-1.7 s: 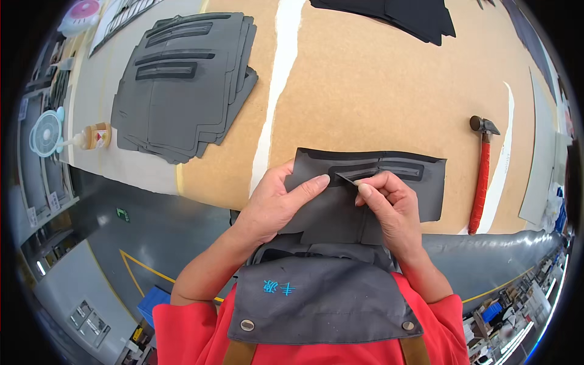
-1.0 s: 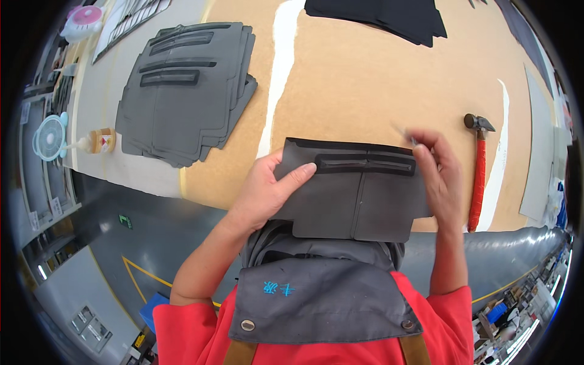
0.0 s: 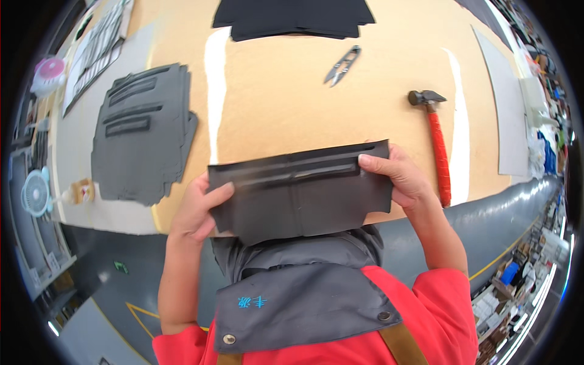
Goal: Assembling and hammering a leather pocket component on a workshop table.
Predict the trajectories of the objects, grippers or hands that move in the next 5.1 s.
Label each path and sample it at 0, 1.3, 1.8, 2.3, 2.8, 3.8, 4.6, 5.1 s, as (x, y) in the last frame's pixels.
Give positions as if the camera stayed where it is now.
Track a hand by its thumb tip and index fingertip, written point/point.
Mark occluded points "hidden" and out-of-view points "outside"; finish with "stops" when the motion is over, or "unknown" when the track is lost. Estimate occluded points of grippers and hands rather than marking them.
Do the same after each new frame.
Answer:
gray leather panel with zipper slot: (299, 192) (310, 185) (311, 186) (312, 186) (307, 187) (311, 186) stops
left hand: (235, 184)/(237, 168) (225, 151)/(213, 131) (269, 175)/(252, 161) (260, 165)/(255, 166) (251, 168)/(247, 170) (256, 166)/(245, 160) (256, 160)/(247, 154) (257, 161)/(247, 156)
right hand: (358, 154)/(357, 150) (393, 135)/(402, 125) (360, 156)/(371, 154) (364, 155)/(372, 157) (362, 156)/(367, 158) (364, 154)/(371, 158) (372, 150)/(380, 148) (369, 149)/(377, 147)

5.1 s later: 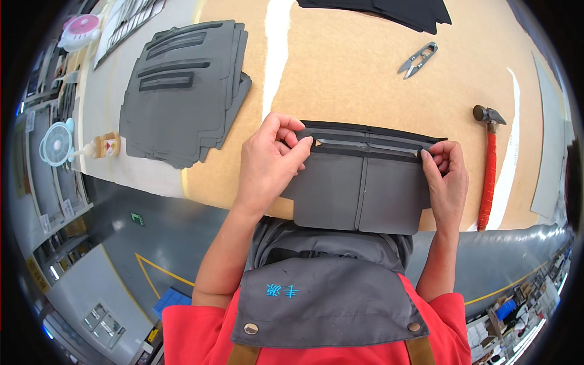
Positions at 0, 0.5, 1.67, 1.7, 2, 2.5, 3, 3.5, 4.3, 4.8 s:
gray leather panel with zipper slot: (363, 177) (359, 181) (360, 183) (360, 182) (359, 181) (358, 182) (357, 183) (356, 184) (355, 185) (342, 171)
left hand: (310, 140)/(298, 132) (298, 138)/(267, 114) (308, 166)/(319, 147) (307, 166)/(318, 147) (306, 167)/(320, 148) (307, 171)/(323, 149) (304, 175)/(324, 148) (294, 178)/(320, 152) (294, 178)/(318, 152) (288, 156)/(310, 128)
right hand: (425, 152)/(433, 152) (364, 132)/(371, 123) (349, 156)/(354, 144) (349, 156)/(354, 144) (347, 153)/(346, 141) (352, 157)/(341, 143) (357, 168)/(337, 146) (354, 171)/(337, 148) (353, 172)/(335, 150) (343, 150)/(325, 129)

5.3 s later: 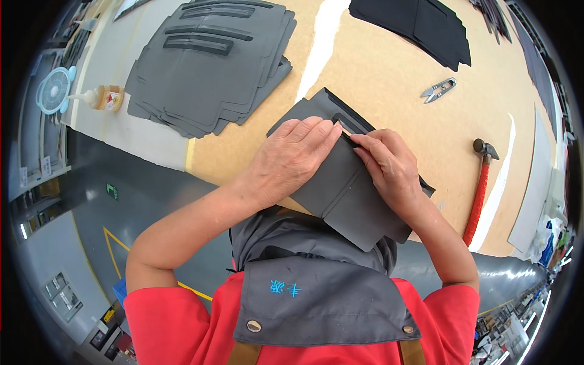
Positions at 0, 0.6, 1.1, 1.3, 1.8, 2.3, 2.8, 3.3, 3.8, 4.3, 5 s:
gray leather panel with zipper slot: (351, 171) (353, 172) (356, 173) (356, 173) (353, 175) (350, 176) (349, 177) (347, 178) (346, 178) (342, 178) (340, 175)
left hand: (315, 152)/(337, 127) (322, 159)/(344, 135) (325, 166)/(349, 140) (331, 169)/(356, 146) (334, 174)/(357, 151) (336, 182)/(361, 159) (338, 188)/(363, 164) (336, 189)/(366, 167) (334, 189)/(365, 169) (348, 196)/(374, 175) (352, 203)/(379, 183)
right hand: (361, 151)/(355, 133) (370, 164)/(362, 144) (374, 167)/(367, 152) (377, 171)/(371, 149) (380, 174)/(379, 154) (382, 188)/(372, 162) (384, 191)/(377, 167) (385, 193)/(379, 171) (386, 192)/(382, 171) (391, 196)/(387, 177) (390, 197)/(390, 190)

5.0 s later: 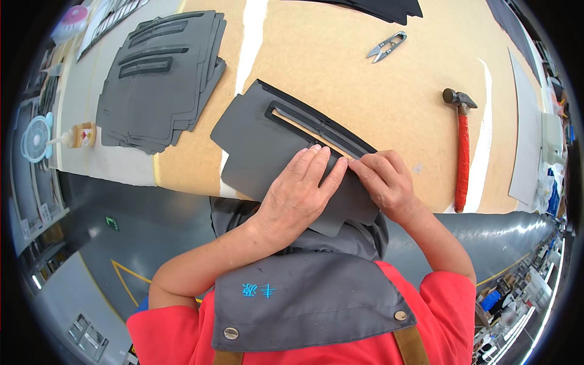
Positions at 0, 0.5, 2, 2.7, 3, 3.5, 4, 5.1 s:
gray leather panel with zipper slot: (299, 158) (299, 160) (298, 166) (298, 146) (295, 115) (352, 109) (348, 110) (338, 117)
left hand: (318, 184)/(341, 157) (323, 187)/(344, 159) (323, 195)/(347, 169) (301, 192)/(335, 177) (299, 264)/(312, 293) outside (279, 144)/(286, 114) (279, 158)/(289, 131)
right hand: (360, 169)/(356, 162) (360, 169)/(363, 162) (377, 199)/(363, 174) (377, 176)/(372, 159) (319, 117)/(319, 108) (348, 135)/(350, 119) (316, 114)/(316, 103) (313, 139)/(317, 128)

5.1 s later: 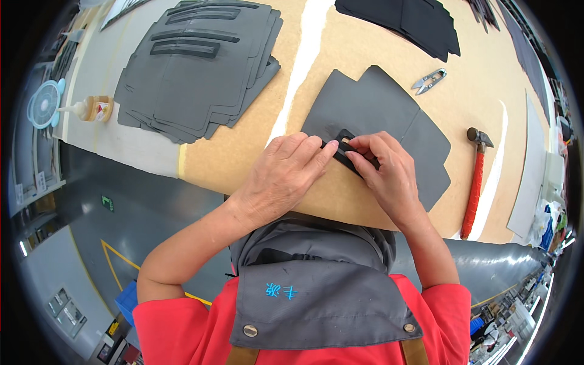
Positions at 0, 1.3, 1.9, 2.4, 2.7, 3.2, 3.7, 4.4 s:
gray leather panel with zipper slot: (379, 140) (375, 131) (374, 133) (374, 133) (369, 134) (366, 134) stops
left hand: (314, 170)/(331, 145) (289, 163)/(322, 143) (298, 171)/(327, 145) (307, 173)/(335, 148) (309, 175)/(334, 150) (305, 173)/(335, 150) (309, 182)/(335, 155) (320, 190)/(348, 163)
right hand: (351, 156)/(356, 146) (348, 166)/(341, 147) (357, 170)/(344, 152) (361, 171)/(350, 154) (358, 173)/(351, 158) (361, 173)/(353, 155) (364, 180)/(353, 161) (370, 177)/(369, 167)

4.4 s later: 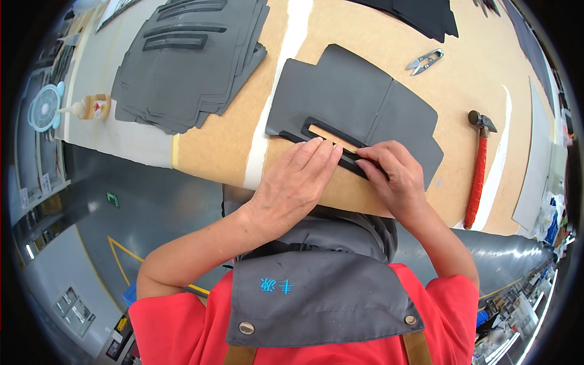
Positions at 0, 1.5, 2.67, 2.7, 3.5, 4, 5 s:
left hand: (314, 176)/(340, 148) (318, 189)/(348, 162) (316, 191)/(348, 164) (316, 191)/(347, 164) (313, 192)/(350, 166) (310, 191)/(348, 168) (294, 188)/(340, 164)
right hand: (365, 162)/(363, 151) (372, 185)/(361, 162) (375, 187)/(362, 165) (374, 187)/(362, 165) (372, 190)/(363, 169) (372, 193)/(364, 174) (368, 188)/(357, 166)

